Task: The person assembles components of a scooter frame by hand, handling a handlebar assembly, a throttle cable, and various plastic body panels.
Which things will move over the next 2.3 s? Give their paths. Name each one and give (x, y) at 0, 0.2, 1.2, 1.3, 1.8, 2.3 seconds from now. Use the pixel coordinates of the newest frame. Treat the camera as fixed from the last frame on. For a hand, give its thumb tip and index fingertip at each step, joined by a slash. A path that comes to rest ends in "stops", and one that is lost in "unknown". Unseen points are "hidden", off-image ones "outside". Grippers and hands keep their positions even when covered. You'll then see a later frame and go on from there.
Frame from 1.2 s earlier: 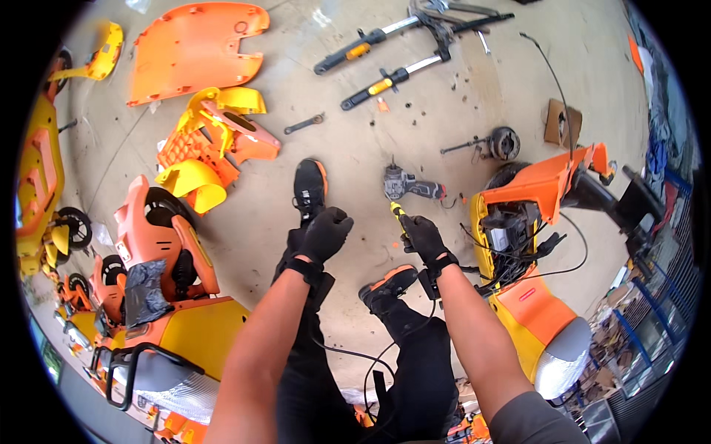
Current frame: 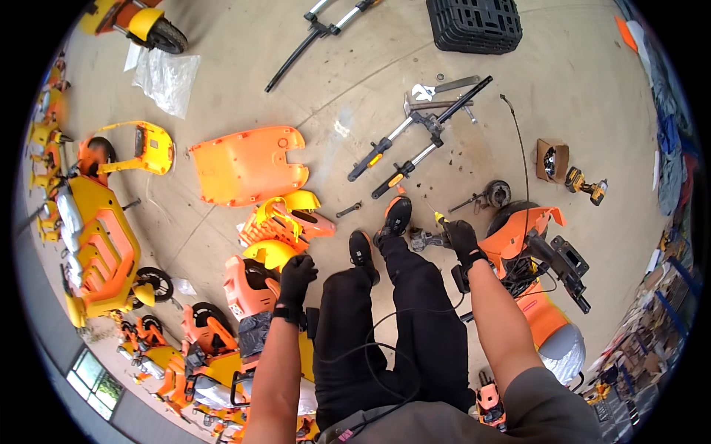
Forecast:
yellow and black screwdriver: (441, 220) (442, 209) (437, 140) (435, 134) (426, 174) (439, 176)
left hand: (308, 257)/(311, 259) (298, 220)/(301, 219) outside outside (516, 70)/(512, 72) (567, 146)/(561, 145)
right hand: (443, 221)/(445, 230) (445, 214)/(445, 221) (441, 147)/(435, 152) (436, 138)/(430, 140) (427, 171)/(415, 174) (432, 166)/(433, 167)

